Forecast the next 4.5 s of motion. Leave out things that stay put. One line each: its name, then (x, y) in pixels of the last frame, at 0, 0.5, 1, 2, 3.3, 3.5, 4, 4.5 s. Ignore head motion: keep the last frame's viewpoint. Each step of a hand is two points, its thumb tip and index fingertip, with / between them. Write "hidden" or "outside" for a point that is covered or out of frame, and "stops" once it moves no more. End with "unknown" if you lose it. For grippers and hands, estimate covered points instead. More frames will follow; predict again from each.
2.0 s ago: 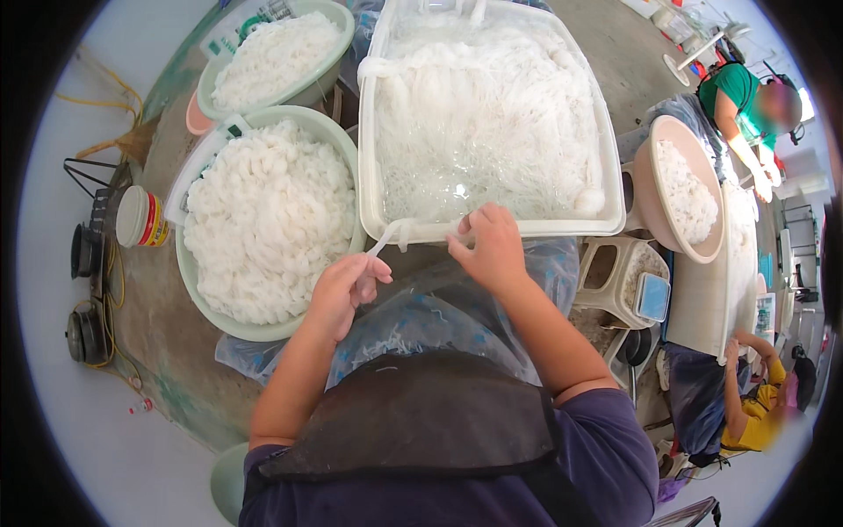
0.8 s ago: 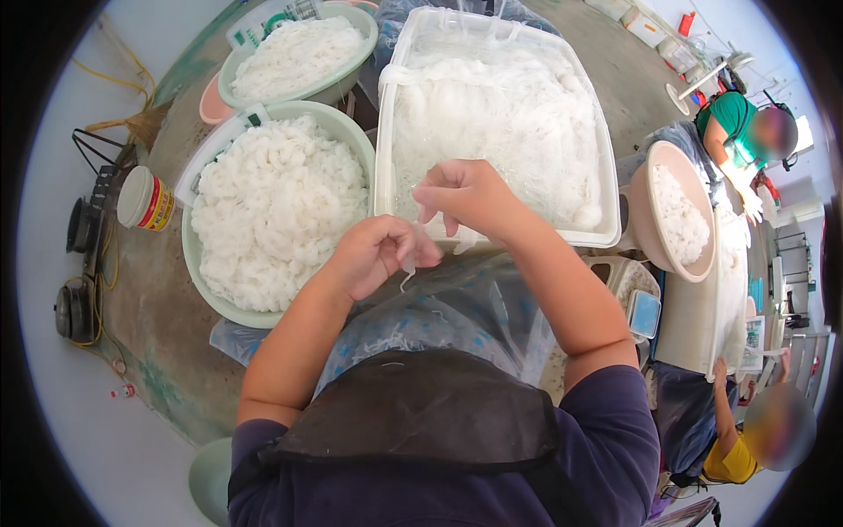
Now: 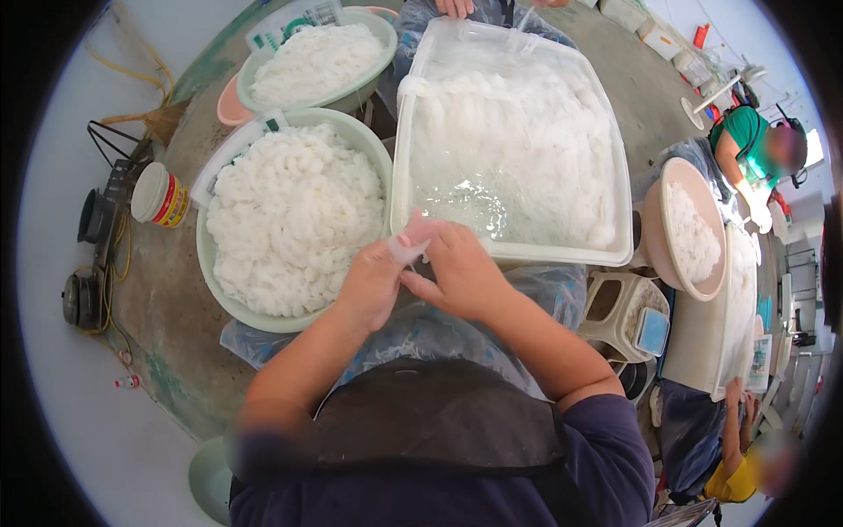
bunch of translucent white noodles: (406, 249) (425, 254) (382, 251) (406, 268) (395, 253) (399, 256) (400, 257) (442, 244)
left hand: (401, 230)/(421, 227) (419, 258)/(414, 253) (366, 218)/(387, 219) (413, 274)/(416, 254) (414, 256)/(416, 221) (415, 255)/(433, 237) (376, 239)/(389, 239) (399, 247)/(407, 240)
right hand: (415, 266)/(421, 248) (439, 279)/(442, 271) (426, 295)/(425, 291) (429, 272)/(437, 274) (433, 294)/(426, 286) (414, 274)/(411, 267) (452, 265)/(455, 244) (459, 291)/(459, 294)

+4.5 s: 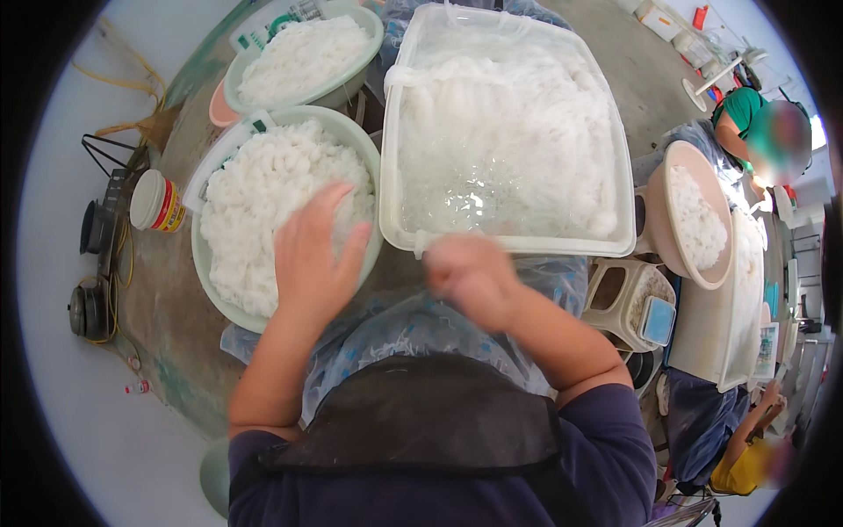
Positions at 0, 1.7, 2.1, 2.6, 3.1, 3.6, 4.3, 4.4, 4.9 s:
bunch of translucent white noodles: (423, 246) (418, 239) (339, 229) (187, 243) (420, 196) (465, 128) (429, 215) (425, 220) (398, 213)
left hand: (381, 251)/(390, 242) (374, 247)/(378, 228) (307, 214)/(319, 180) unknown
right hand: (442, 296)/(445, 297) (436, 291)/(440, 290) (382, 239)/(375, 235) (414, 92)/(423, 109) (466, 92)/(472, 107) (478, 91)/(445, 97) (464, 150)/(432, 143) (459, 161)/(428, 144) (507, 143)/(487, 133)

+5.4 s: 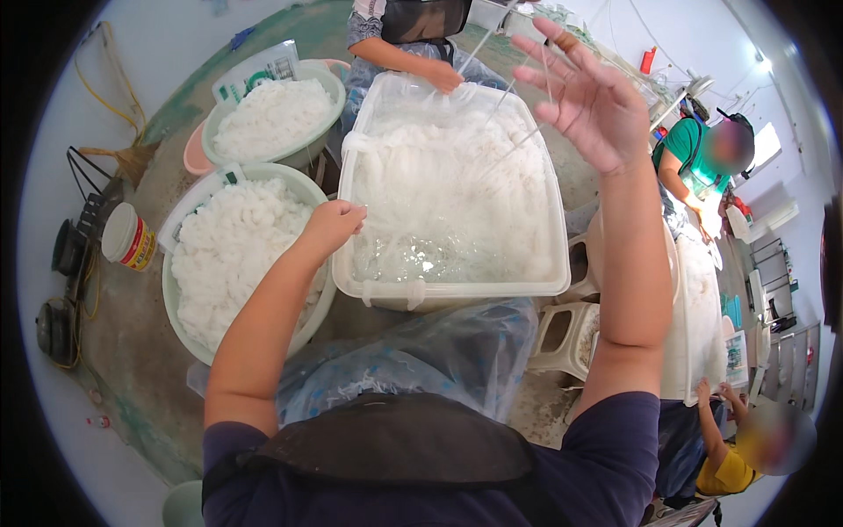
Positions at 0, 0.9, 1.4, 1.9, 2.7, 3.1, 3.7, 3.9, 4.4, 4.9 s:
bunch of translucent white noodles: (365, 213) (355, 270) (371, 287) (355, 305) (346, 277) (350, 286) (365, 283) (365, 290) (331, 294) (329, 282)
left hand: (363, 209)/(362, 220) (342, 230)/(382, 233) (365, 266)/(385, 286) (356, 279)/(363, 298) (338, 261)/(358, 253) (343, 288)/(339, 284) (301, 259)/(315, 264) (368, 317)/(375, 289) (345, 300)/(353, 279) (318, 282)/(326, 278)
right hand: (588, 60)/(537, 30) (451, 21)/(446, 29) (468, 76)/(462, 79) (464, 180)/(471, 173) (349, 288)/(357, 278) (359, 299)/(365, 296) (376, 301)/(377, 302) (363, 360)/(373, 362) (351, 306)/(348, 297) (375, 309)/(369, 296)

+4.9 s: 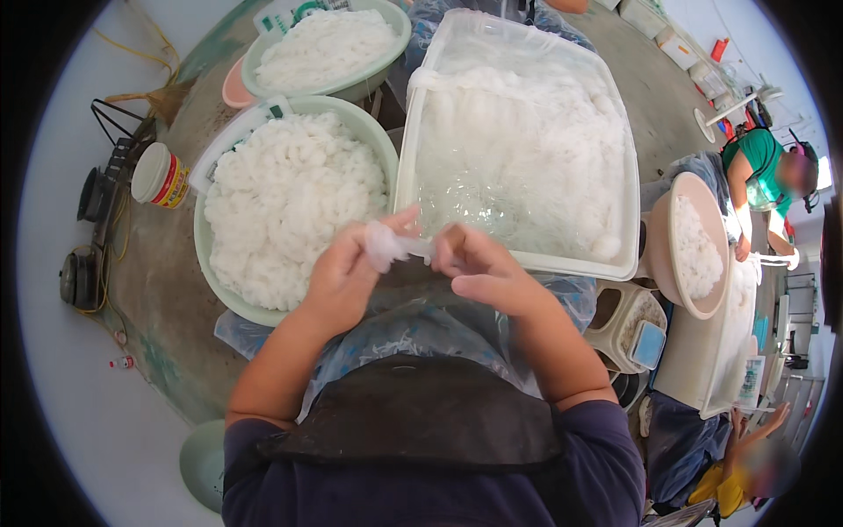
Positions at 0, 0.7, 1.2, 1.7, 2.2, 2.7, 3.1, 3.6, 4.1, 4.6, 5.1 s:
bunch of translucent white noodles: (395, 246) (423, 258) (391, 261) (392, 251) (435, 248) (396, 258) (409, 257) (390, 261) (436, 297) (376, 242) (394, 242)
left hand: (384, 248)/(392, 243) (439, 294)/(453, 267) (402, 255)/(426, 240) (352, 226)/(367, 223) (384, 215)/(376, 186) (407, 259)/(408, 226) (409, 266)/(412, 250) (360, 212)/(375, 218) (447, 307)/(469, 268) (397, 239)/(417, 228) (366, 224)/(378, 220)
right hand: (447, 282)/(438, 264) (457, 335)/(447, 322) (406, 283)/(400, 269) (443, 269)/(440, 244) (442, 266)/(446, 269) (426, 285)/(419, 285) (421, 274)/(433, 269) (417, 313)/(418, 309) (475, 274)/(457, 269) (405, 269)/(404, 257) (443, 262)/(451, 251)

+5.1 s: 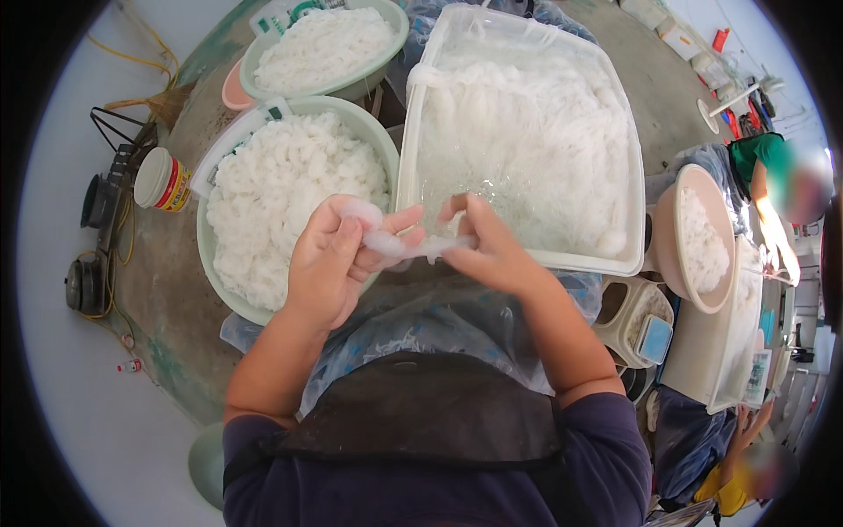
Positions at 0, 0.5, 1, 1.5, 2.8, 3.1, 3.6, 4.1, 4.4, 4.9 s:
bunch of translucent white noodles: (395, 244) (442, 248) (402, 247) (417, 246) (234, 208) (279, 112) (415, 246) (425, 252) (408, 252) (406, 116)
left hand: (367, 227)/(378, 222) (392, 204)/(389, 169) (417, 251)/(421, 223) (411, 249)/(408, 244) unknown
right hand: (446, 262)/(454, 251) (437, 297)/(439, 297) (433, 267)/(418, 255) (446, 263)/(446, 261) (415, 233)/(423, 235) outside (443, 308)/(436, 284) (431, 316)/(418, 295) (443, 310)/(441, 301) (437, 212)/(444, 168)

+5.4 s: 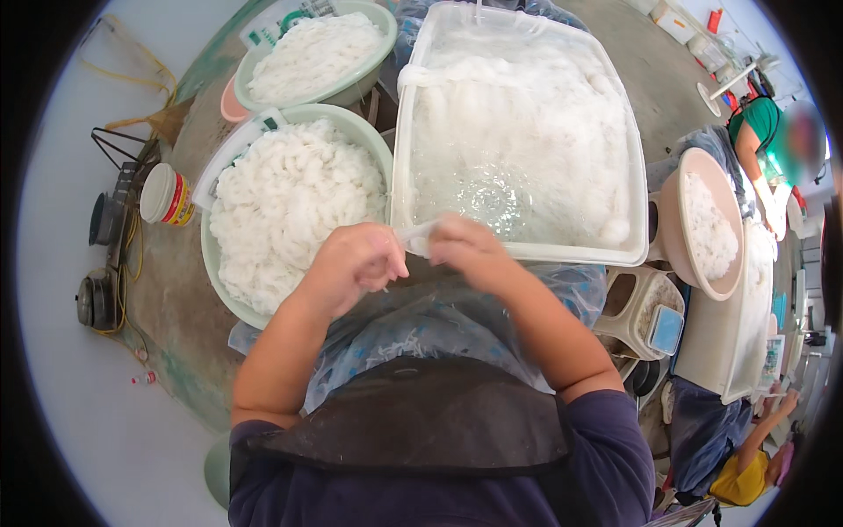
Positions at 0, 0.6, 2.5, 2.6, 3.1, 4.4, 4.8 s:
bunch of translucent white noodles: (414, 237) (385, 267) (400, 242) (395, 248) (401, 250) (398, 248) (416, 258)
left hand: (391, 245)/(409, 249) (400, 271)/(410, 250) (388, 229)/(407, 238) (401, 237)/(423, 235) (386, 252)/(389, 246) (395, 264)/(397, 256) (413, 266)/(420, 265)
right hand: (436, 262)/(436, 265) (414, 281)/(410, 275) (419, 266)/(417, 259) (410, 262)/(408, 248) (437, 287)/(428, 269) (421, 302)/(411, 267) (427, 303)/(414, 284)

